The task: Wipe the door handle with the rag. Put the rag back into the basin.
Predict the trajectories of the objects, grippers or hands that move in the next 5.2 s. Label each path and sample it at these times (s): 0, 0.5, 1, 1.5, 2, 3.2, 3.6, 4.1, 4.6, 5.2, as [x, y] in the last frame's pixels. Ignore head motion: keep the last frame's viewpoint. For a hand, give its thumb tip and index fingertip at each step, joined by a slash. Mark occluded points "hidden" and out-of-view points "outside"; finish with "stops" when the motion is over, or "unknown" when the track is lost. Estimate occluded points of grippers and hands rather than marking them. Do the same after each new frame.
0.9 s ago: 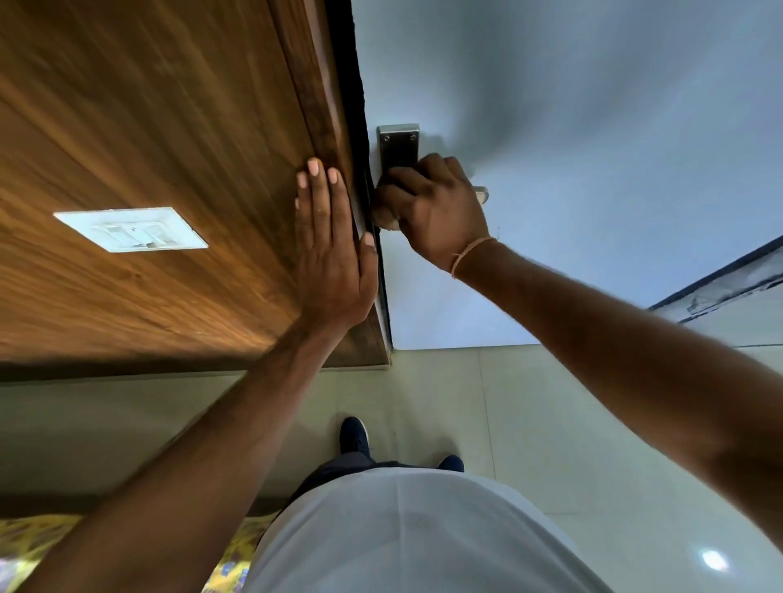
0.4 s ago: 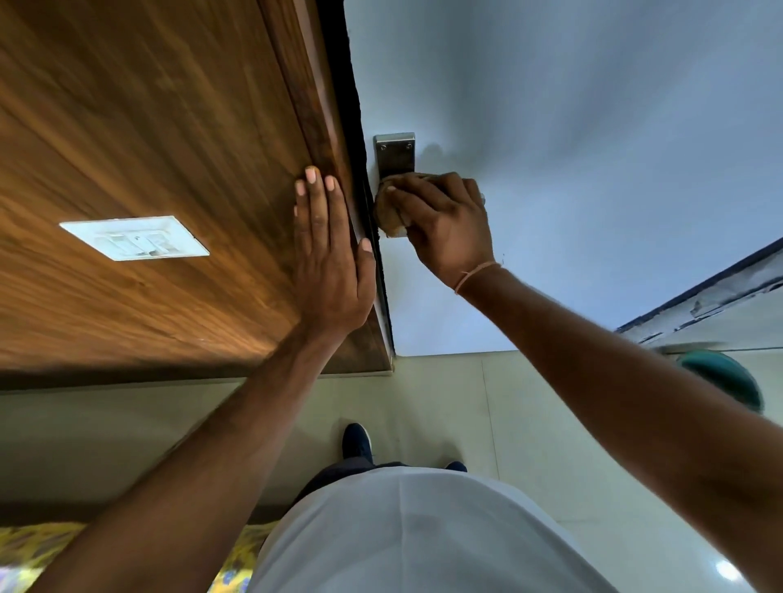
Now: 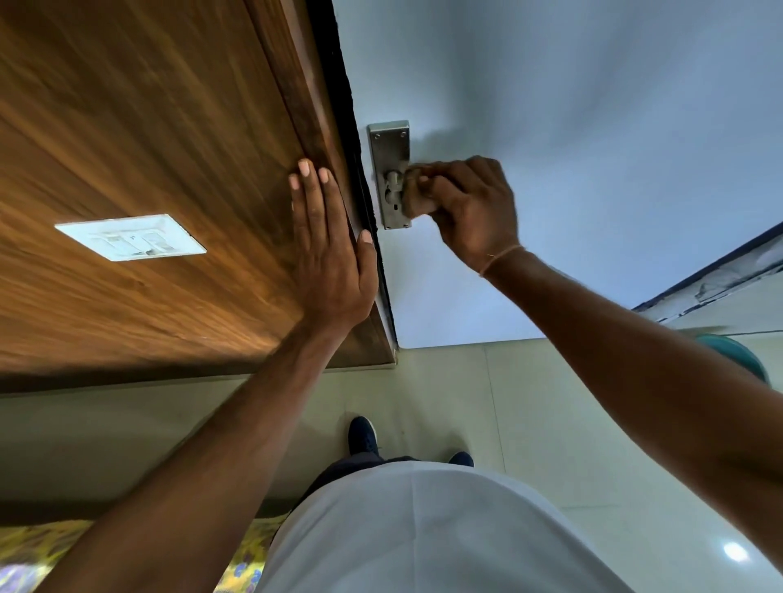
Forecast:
brown rag: [417, 193] [378, 204] [406, 195] [459, 213] [498, 222] outside outside outside outside outside
left hand: [357, 227]/[315, 178] [358, 227]/[316, 178] [361, 227]/[316, 180] [358, 230]/[318, 179] [382, 244]/[342, 191] outside outside outside outside outside
right hand: [436, 187]/[435, 181] [395, 196]/[383, 180] [431, 200]/[426, 181] [466, 229]/[470, 221] [503, 228]/[512, 224] outside outside outside outside outside

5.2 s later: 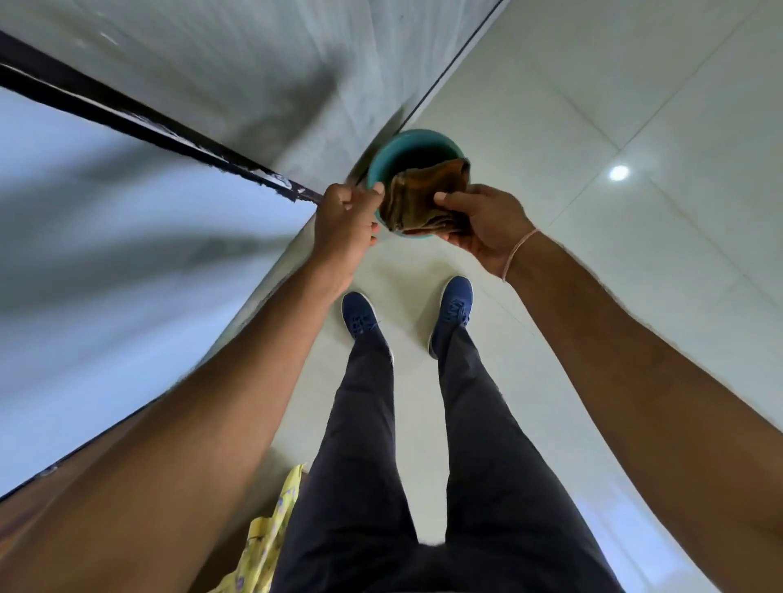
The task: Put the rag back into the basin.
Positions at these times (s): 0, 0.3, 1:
brown rag: [423, 198] [419, 197] [404, 193]
left hand: [377, 186]/[369, 199] [395, 203]/[385, 203] [396, 210]/[382, 198]
right hand: [435, 203]/[441, 197] [424, 199]/[434, 188] [420, 190]/[417, 187]

